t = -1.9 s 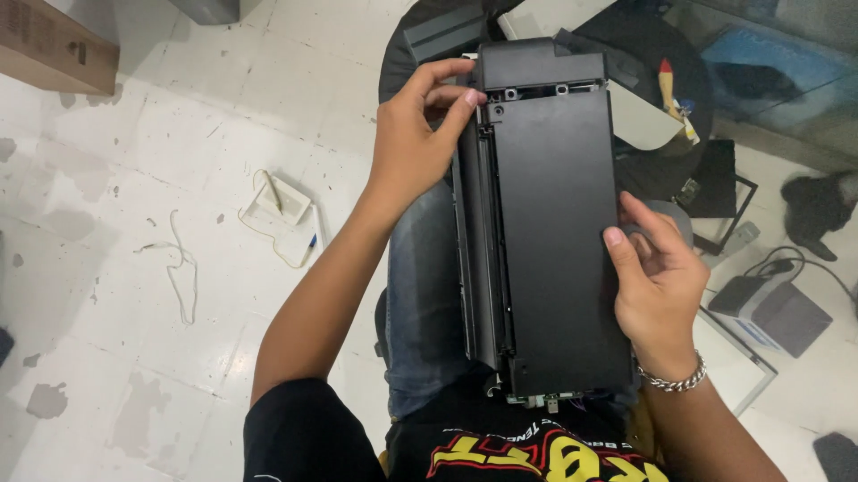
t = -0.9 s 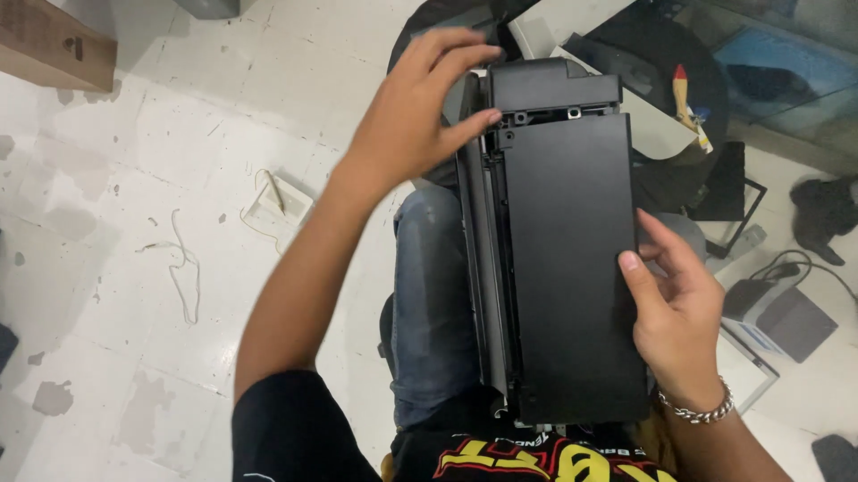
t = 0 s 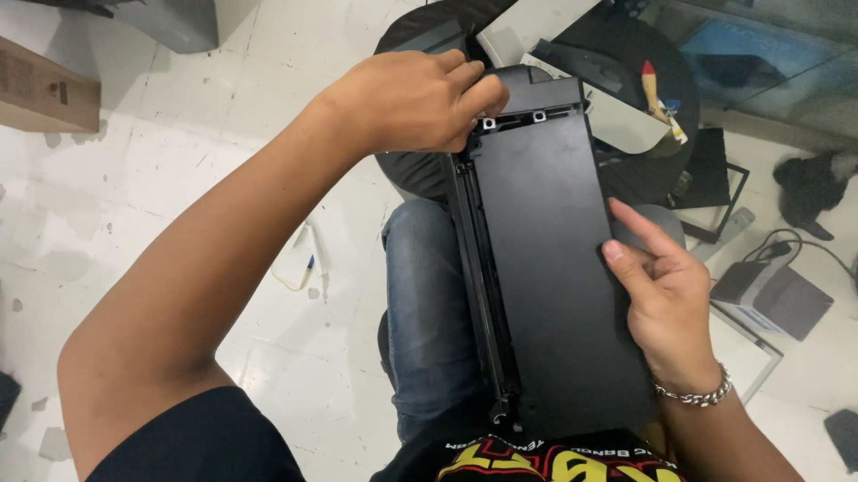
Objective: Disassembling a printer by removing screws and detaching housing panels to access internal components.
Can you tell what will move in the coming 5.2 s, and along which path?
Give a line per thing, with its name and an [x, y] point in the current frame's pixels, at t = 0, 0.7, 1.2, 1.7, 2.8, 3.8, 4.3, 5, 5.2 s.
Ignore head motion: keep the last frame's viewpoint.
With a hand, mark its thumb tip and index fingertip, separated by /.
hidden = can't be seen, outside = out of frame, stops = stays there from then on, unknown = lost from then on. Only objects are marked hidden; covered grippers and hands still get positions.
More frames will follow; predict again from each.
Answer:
black printer cover panel with folding paper tray: [552, 278] [548, 265] [539, 256] [562, 274] [556, 270] [556, 270] [556, 270] [541, 270] [540, 273]
black printer body: [528, 94] [518, 94] [512, 94] [499, 94] [499, 95] [490, 97] [484, 107] [481, 110] [470, 109]
left hand: [460, 109]/[482, 96] [461, 98]/[465, 69] [499, 160]/[462, 84] [433, 115]/[438, 88] [463, 86]/[488, 69] [441, 81]/[481, 74] [484, 98]/[502, 74] [457, 88]/[491, 110] [444, 92]/[488, 107]
right hand: [608, 248]/[614, 202] [606, 237]/[616, 196] [597, 246]/[613, 196] [617, 281]/[611, 239] [560, 102]/[539, 82] [545, 107]/[539, 86] [538, 112]/[532, 92] [487, 204]/[534, 121] [486, 181]/[533, 125]

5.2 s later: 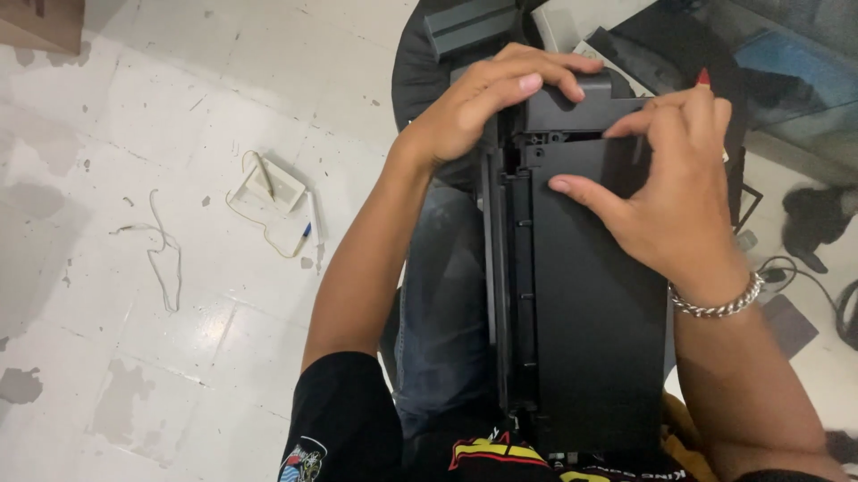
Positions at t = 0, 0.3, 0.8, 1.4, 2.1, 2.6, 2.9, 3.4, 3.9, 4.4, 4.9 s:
black printer cover panel with folding paper tray: [593, 295] [611, 302] [568, 280] [579, 293] [570, 270] [574, 288] [590, 293] [594, 289] [595, 286] [579, 278] [580, 285]
black printer body: [576, 110] [591, 107] [577, 102] [597, 111] [606, 120] [614, 125] [619, 122] [624, 115] [625, 115] [625, 113] [616, 103]
left hand: [537, 82]/[578, 105] [558, 104]/[584, 94] [517, 59]/[549, 113] [539, 155]/[537, 133] [544, 155]/[510, 142] [555, 149]/[515, 139] [547, 171]/[528, 126] [546, 160]/[566, 118] [549, 159]/[571, 116] [556, 148]/[565, 121] [557, 147]/[542, 137]
right hand: [553, 187]/[620, 132] [604, 181]/[682, 139] [571, 117]/[624, 132] [561, 215]/[642, 157] [493, 381]/[565, 299] [644, 320]/[664, 258] [667, 304]/[677, 255] [674, 299]/[684, 254] [673, 298]/[682, 254] [613, 317]/[666, 262] [651, 144]/[667, 128]

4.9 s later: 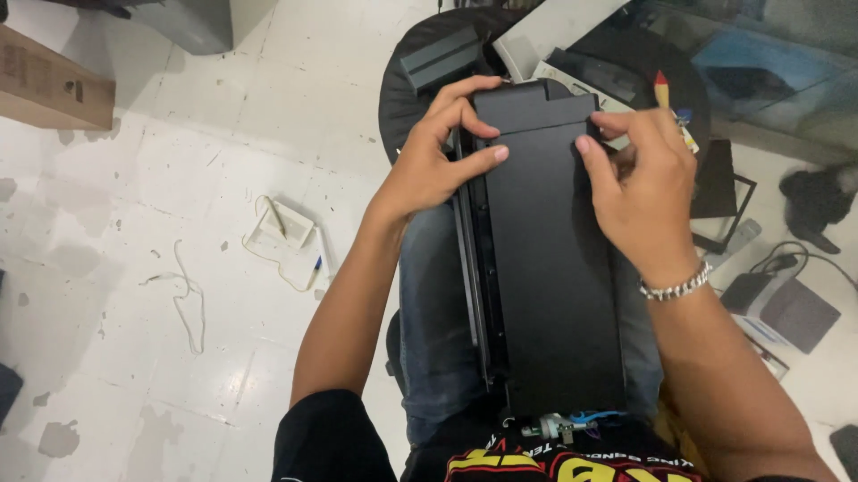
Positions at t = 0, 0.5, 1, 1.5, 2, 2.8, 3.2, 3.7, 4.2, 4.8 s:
black printer cover panel with folding paper tray: [547, 270] [556, 268] [552, 269] [559, 306] [559, 290] [556, 275] [562, 272] [564, 267] [576, 271] [577, 271]
black printer body: [534, 107] [527, 103] [533, 104] [535, 109] [558, 108] [548, 102] [549, 104] [539, 103] [536, 106] [524, 110]
left hand: [503, 150]/[488, 144] [498, 150]/[498, 137] [498, 161]/[487, 136] [506, 151]/[510, 99] [553, 99]/[562, 82] [537, 125]/[567, 73] [535, 128]/[566, 79] [515, 127]/[547, 69] [509, 101]/[541, 66] [499, 124]/[528, 87]
right hand: [586, 138]/[597, 124] [553, 158]/[576, 122] [611, 253]/[636, 187] [622, 291]/[628, 245] [625, 276]/[631, 233] [621, 253]/[623, 211] [624, 253]/[628, 213] [627, 251]/[632, 212] [639, 247]/[643, 212] [631, 247]/[642, 210]

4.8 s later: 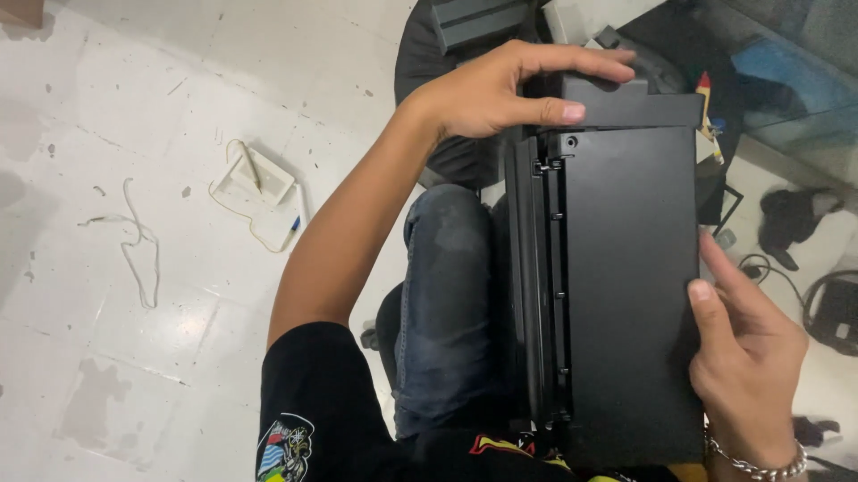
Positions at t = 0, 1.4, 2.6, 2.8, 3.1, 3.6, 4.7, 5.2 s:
black printer cover panel with folding paper tray: [622, 295] [632, 282] [612, 273] [624, 273] [639, 273] [644, 283] [615, 259] [646, 263]
black printer body: [617, 107] [613, 93] [614, 89] [618, 88] [615, 88] [618, 87] [611, 79] [616, 88]
left hand: [583, 120]/[627, 79] [562, 173]/[584, 60] [554, 148]/[552, 127] [561, 147]/[554, 126] [555, 130]/[554, 115] [566, 118]/[566, 61] [550, 131]/[574, 62] [567, 126]/[591, 91]
right hand: [696, 282]/[709, 239] [726, 278]/[738, 237] [689, 285]/[711, 247] [698, 287]/[725, 244] [717, 286]/[735, 252] [707, 279]/[730, 247] [690, 266]/[713, 232] [726, 285]/[758, 253]

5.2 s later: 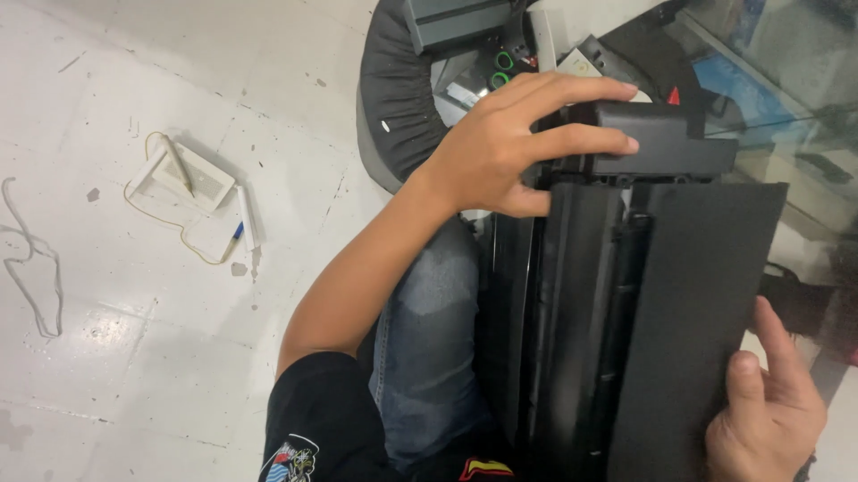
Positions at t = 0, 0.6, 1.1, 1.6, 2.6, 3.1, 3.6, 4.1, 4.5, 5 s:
black printer cover panel with folding paper tray: [670, 332] [652, 334] [642, 330] [636, 325] [635, 323] [639, 326] [635, 346] [622, 336] [691, 379] outside
black printer body: [654, 145] [660, 137] [657, 137] [653, 136] [652, 127] [638, 135] stops
left hand: [594, 182]/[630, 148] [614, 165]/[630, 109] [613, 153]/[621, 137] [585, 161]/[625, 112] [560, 159]/[601, 84] [550, 227]/[538, 141] [542, 373]/[538, 317] [533, 301]/[516, 262] [493, 361]/[504, 340] unknown
right hand: [742, 350]/[764, 308] [729, 345]/[752, 305] [718, 333]/[730, 294] [715, 334]/[731, 290] [713, 325]/[728, 283] [705, 327]/[726, 281] [709, 318]/[736, 266] [639, 333]/[718, 273] [783, 397]/[787, 349] outside

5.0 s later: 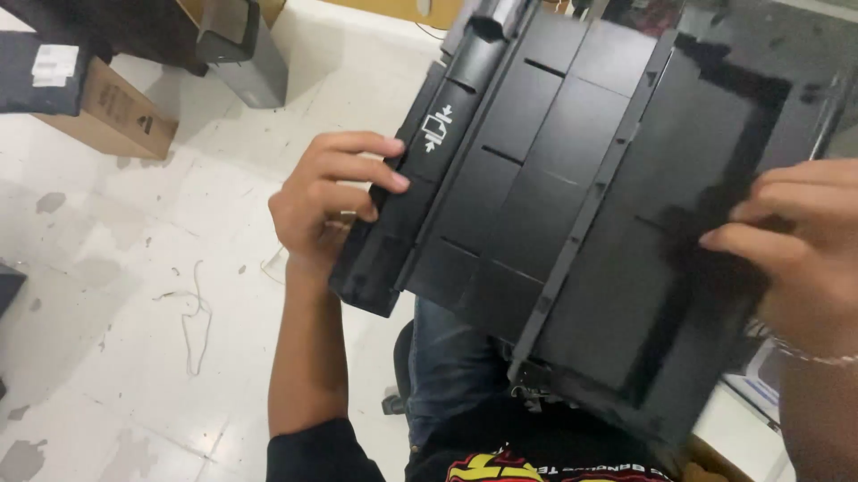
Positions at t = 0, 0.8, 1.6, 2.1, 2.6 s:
black printer cover panel with folding paper tray: [603, 214] [565, 237] [539, 296] [518, 283] [432, 259]
left hand: [348, 201]/[376, 210] [509, 279]/[489, 218] [516, 298]/[501, 267] [497, 287]/[496, 247] [350, 312]/[313, 282]
right hand: [721, 236]/[716, 234] [556, 285]/[565, 284] [574, 286]/[562, 242] [561, 254]/[538, 204] [509, 254]/[510, 211]

